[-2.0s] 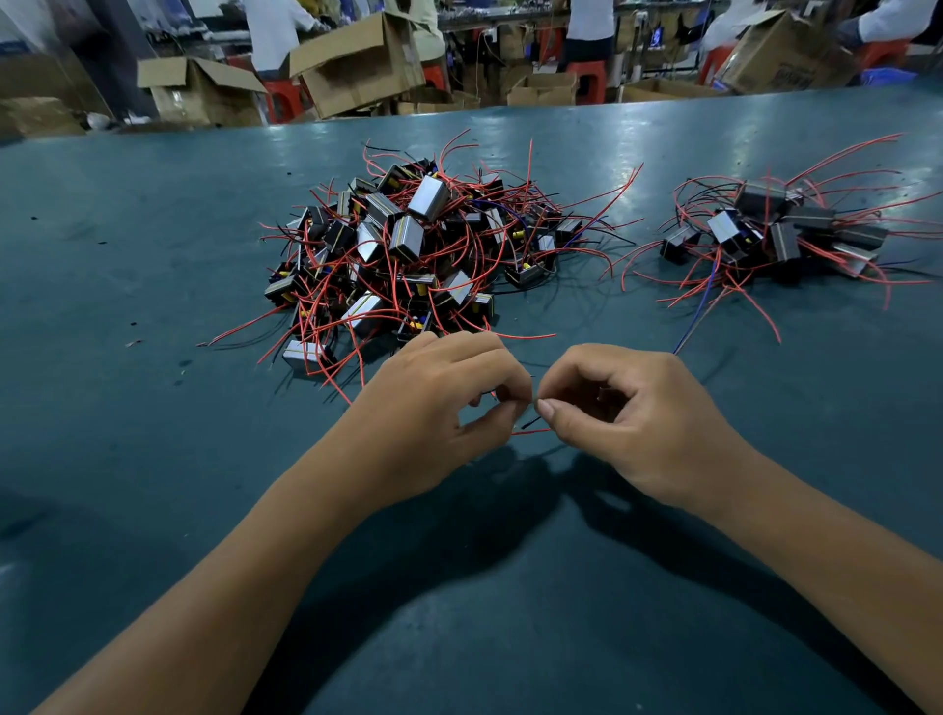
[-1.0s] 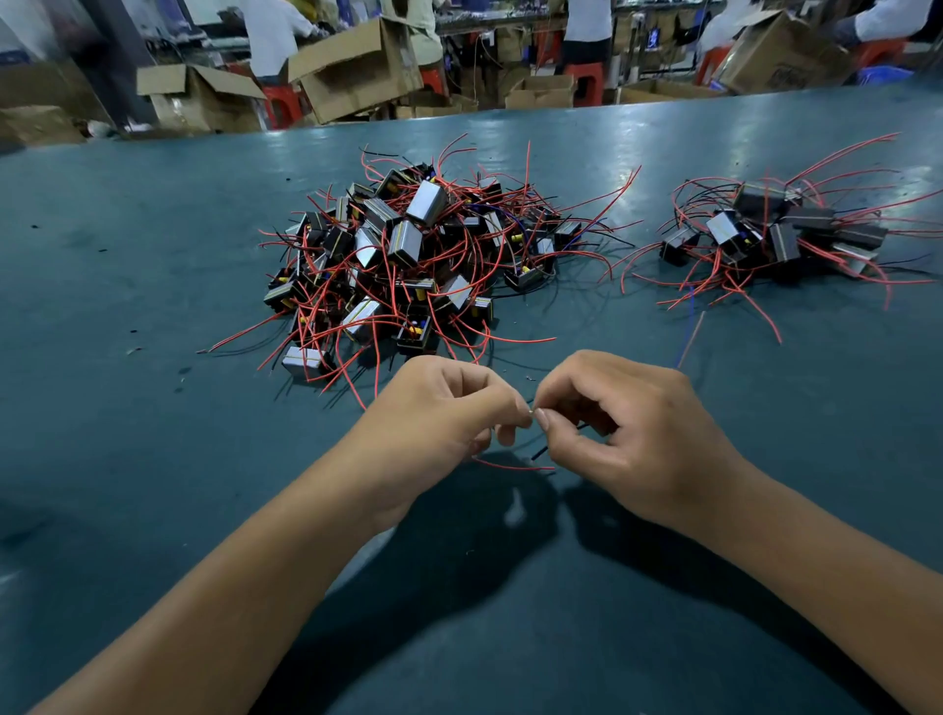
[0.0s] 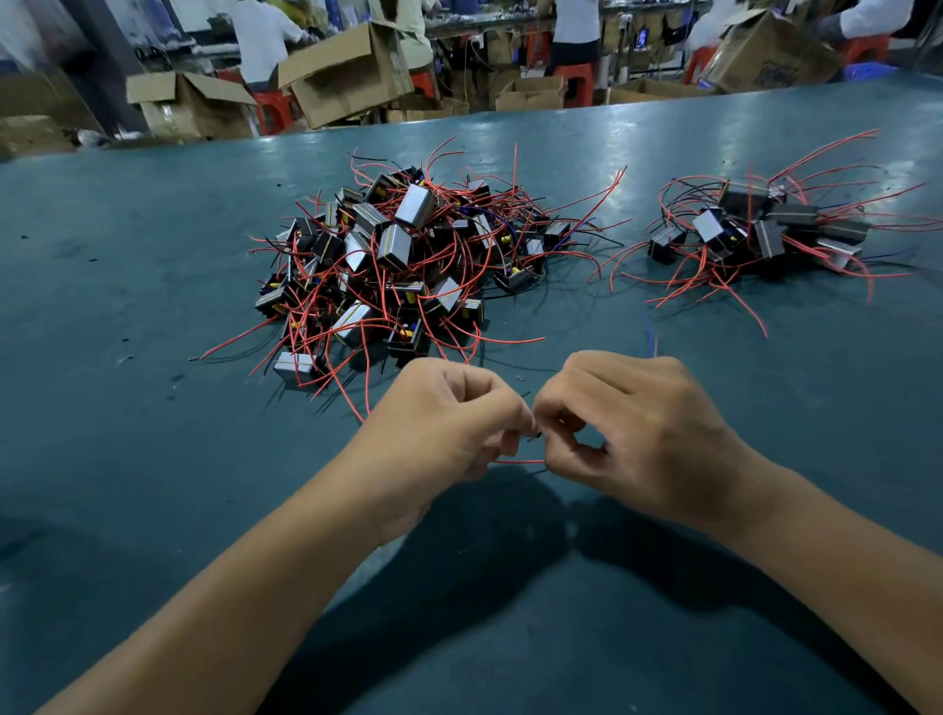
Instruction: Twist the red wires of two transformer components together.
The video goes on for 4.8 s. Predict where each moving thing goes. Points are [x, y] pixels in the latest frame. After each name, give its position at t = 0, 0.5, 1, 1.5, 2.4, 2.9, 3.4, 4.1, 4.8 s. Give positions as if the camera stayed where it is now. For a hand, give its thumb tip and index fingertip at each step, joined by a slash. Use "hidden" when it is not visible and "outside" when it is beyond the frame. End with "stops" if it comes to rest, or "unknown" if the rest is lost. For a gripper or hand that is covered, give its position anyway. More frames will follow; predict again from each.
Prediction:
small black transformer with red, black and blue wires: [611, 427] [619, 396] [619, 394] [619, 426] [618, 409] [621, 396] [621, 406] [621, 393] [616, 424]
left hand: [520, 419]/[527, 440] [528, 391]/[534, 386] [526, 386]/[523, 398] [537, 416]/[532, 431] [541, 411]/[545, 424] [534, 401]/[537, 398] [540, 409]/[543, 421] [537, 394]/[536, 393] [535, 416]/[542, 432]
right hand: [551, 393]/[556, 412] [557, 394]/[564, 406] [558, 397]/[566, 407] [556, 389]/[567, 411] [562, 409]/[567, 416] [560, 397]/[567, 409] [560, 405]/[565, 411] [558, 393]/[566, 407] [560, 408]/[559, 413]

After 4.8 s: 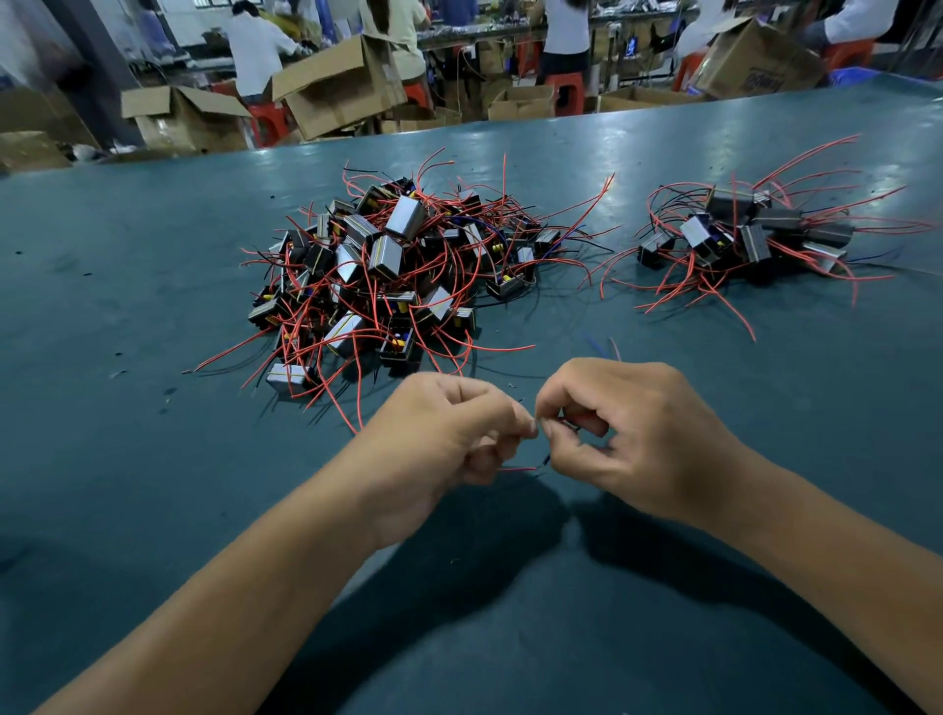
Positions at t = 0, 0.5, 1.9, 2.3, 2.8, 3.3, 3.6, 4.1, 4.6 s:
small black transformer with red, black and blue wires: [604, 431] [608, 411] [605, 415] [637, 470] [627, 424] [598, 449] [574, 436] [583, 427] [587, 421]
left hand: [524, 424]/[531, 440] [519, 403]/[522, 400] [538, 408]/[531, 398] [519, 407]/[513, 410] [503, 428]/[493, 433] [511, 475]/[499, 476] [509, 436]/[500, 429] [527, 427]/[512, 428] [503, 418]/[511, 419]
right hand: [549, 415]/[548, 421] [550, 410]/[560, 419] [545, 408]/[549, 415] [548, 433]/[536, 411] [576, 460]/[593, 424] [519, 443]/[516, 424] [530, 446]/[527, 442] [529, 435]/[523, 437] [526, 418]/[530, 433]

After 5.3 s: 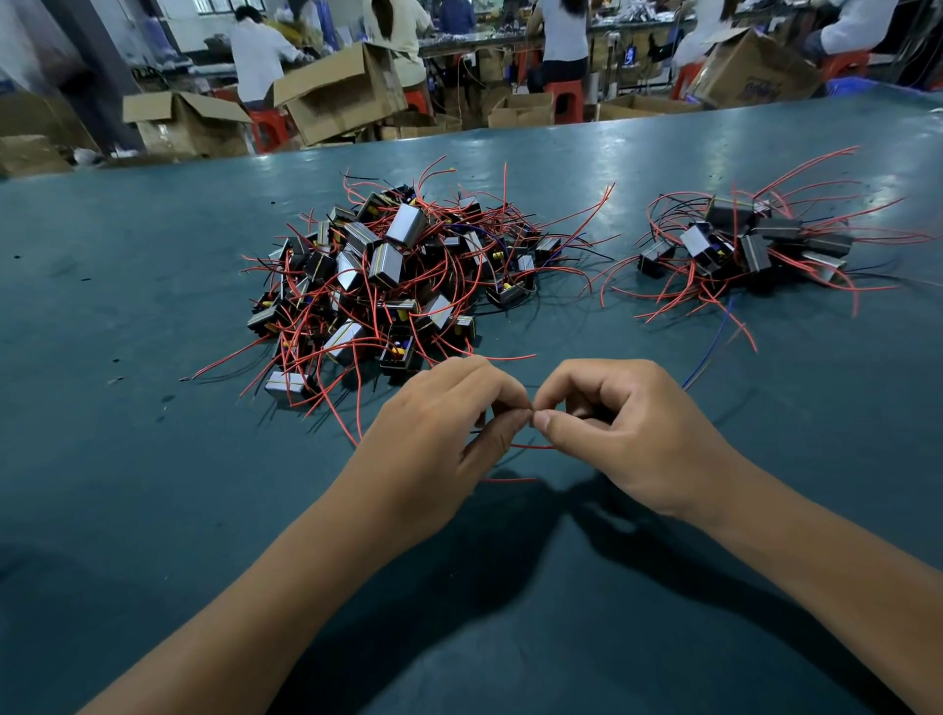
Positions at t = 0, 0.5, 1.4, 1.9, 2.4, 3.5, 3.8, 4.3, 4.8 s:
small black transformer with red, black and blue wires: [597, 419] [596, 420] [606, 438] [607, 422] [604, 442] [609, 438] [603, 441] [608, 424] [622, 390]
left hand: [521, 409]/[518, 411] [519, 409]/[515, 415] [524, 433]/[530, 444] [520, 416]/[517, 420] [522, 437]/[523, 452] [528, 432]/[532, 444] [527, 439]/[525, 452] [536, 408]/[532, 408] [496, 440]/[498, 427]
right hand: [534, 419]/[540, 427] [539, 417]/[542, 428] [545, 432]/[543, 443] [542, 422]/[549, 437] [541, 435]/[541, 442] [552, 433]/[552, 441] [542, 433]/[542, 440] [545, 418]/[555, 433] [573, 377]/[586, 375]

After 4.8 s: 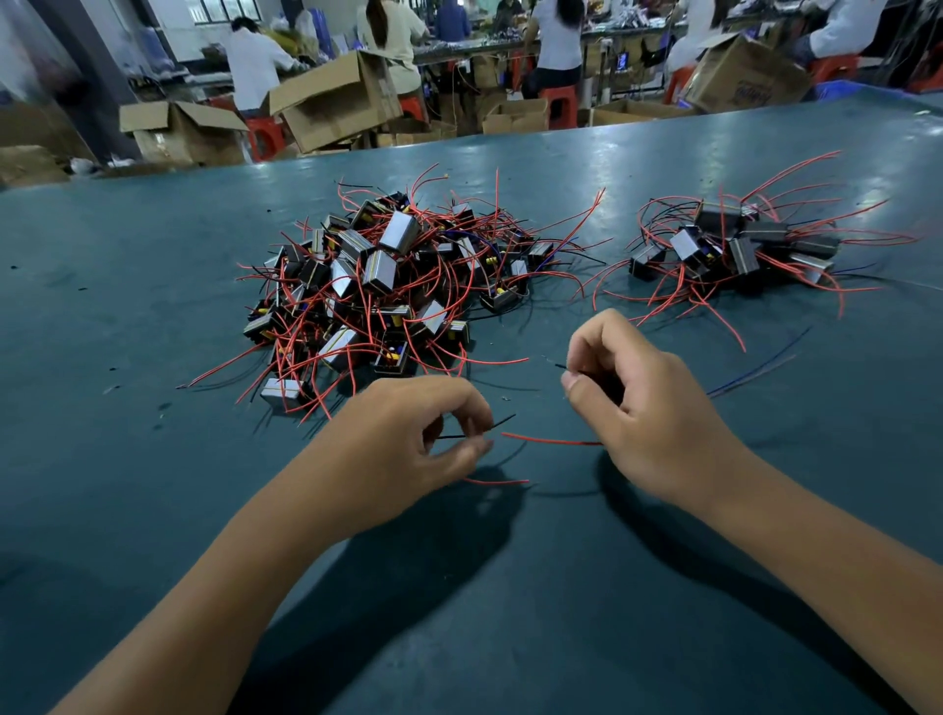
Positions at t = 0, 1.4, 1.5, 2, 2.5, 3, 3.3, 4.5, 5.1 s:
small black transformer with red, black and blue wires: [610, 391] [598, 432] [596, 434] [594, 420] [590, 418] [590, 413] [590, 413] [597, 439] [597, 444]
small black transformer with red and black wires: hidden [438, 434] [439, 436] [442, 433] [446, 431] [449, 433] [445, 432] [430, 485] [433, 487]
left hand: [487, 442]/[489, 429] [488, 420]/[481, 424] [492, 415]/[485, 424] [503, 410]/[497, 419] [509, 412]/[506, 421] [515, 417]/[512, 423] [511, 406]/[508, 402] [504, 412]/[498, 391] [503, 409]/[504, 412]
right hand: [562, 379]/[574, 376] [536, 402]/[526, 404] [536, 407]/[526, 407] [528, 395]/[519, 402] [520, 391]/[514, 402] [515, 399]/[519, 408] [516, 402]/[522, 411] [520, 425]/[520, 431] [520, 432]/[520, 434]

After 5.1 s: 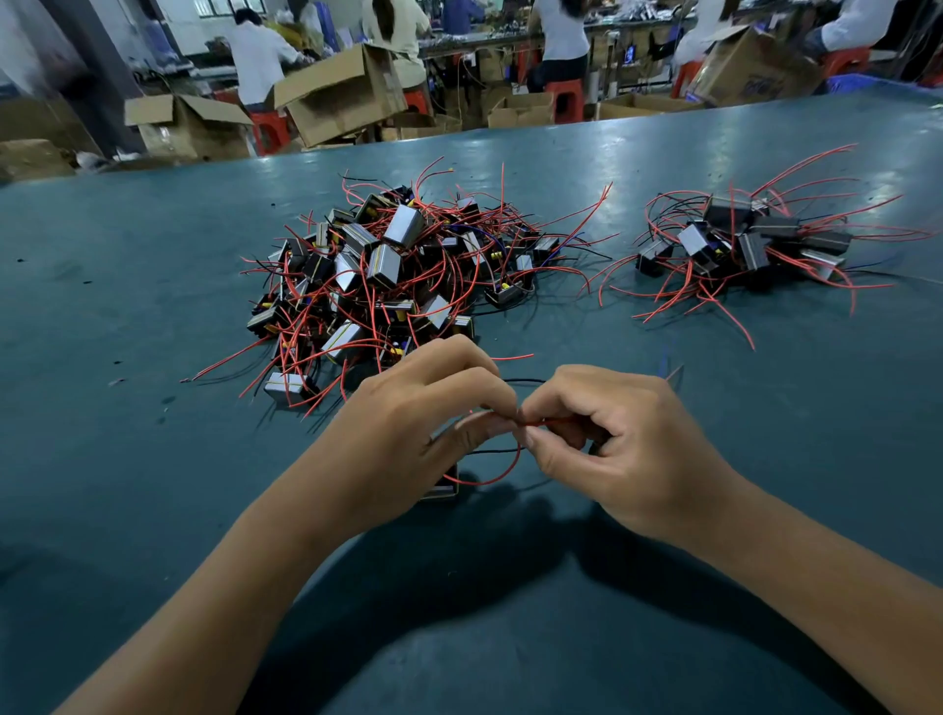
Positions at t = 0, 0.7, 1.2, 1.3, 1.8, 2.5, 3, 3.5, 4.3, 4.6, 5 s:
small black transformer with red, black and blue wires: [604, 442] [605, 431] [601, 433] [602, 431] [606, 427] [604, 443] [606, 449] [605, 438] [612, 435] [621, 458] [617, 482]
left hand: [509, 406]/[510, 409] [497, 409]/[503, 393] [503, 402]/[497, 388] [500, 398]/[488, 389] [500, 403]/[497, 402] [521, 409]/[508, 417] [509, 400]/[501, 435] [517, 406]/[518, 429] [490, 419]/[474, 389] [495, 441]/[492, 423] [502, 444]/[511, 435]
right hand: [526, 429]/[526, 432] [527, 416]/[531, 424] [523, 422]/[530, 431] [521, 418]/[528, 428] [526, 415]/[532, 422] [529, 424]/[532, 426] [525, 413]/[538, 426] [533, 410]/[540, 420] [534, 412]/[544, 423] [594, 334]/[583, 361] [538, 431]/[528, 411]

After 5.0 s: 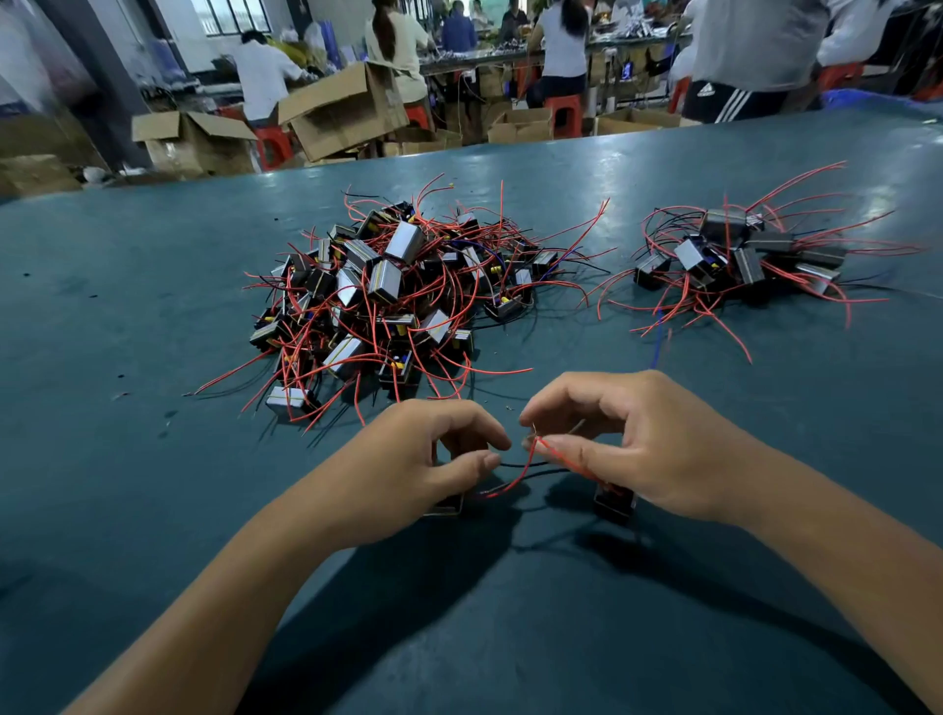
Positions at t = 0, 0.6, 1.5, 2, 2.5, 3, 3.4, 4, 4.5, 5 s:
small black transformer with red, black and blue wires: [614, 497] [583, 484] [619, 495] [623, 494] [617, 492] [598, 437] [594, 448] [584, 468] [596, 450] [598, 468]
small black transformer with red and black wires: [442, 501] [438, 493] [453, 473] [460, 472] [465, 473] hidden hidden hidden [430, 502] hidden
left hand: [501, 458]/[510, 449] [493, 421]/[499, 426] [506, 412]/[511, 421] [514, 416]/[517, 425] [516, 423]/[519, 430] [520, 393]/[520, 395] [515, 411]/[501, 435] [495, 446]/[481, 472] [505, 427]/[508, 419] [516, 432]/[495, 461]
right hand: [537, 446]/[526, 425] [518, 494]/[506, 492] [544, 397]/[534, 405] [527, 402]/[530, 410] [524, 402]/[534, 411] [521, 413]/[531, 422] [522, 436]/[523, 440] [508, 459]/[511, 461] [520, 450]/[530, 452] [523, 448]/[516, 443]

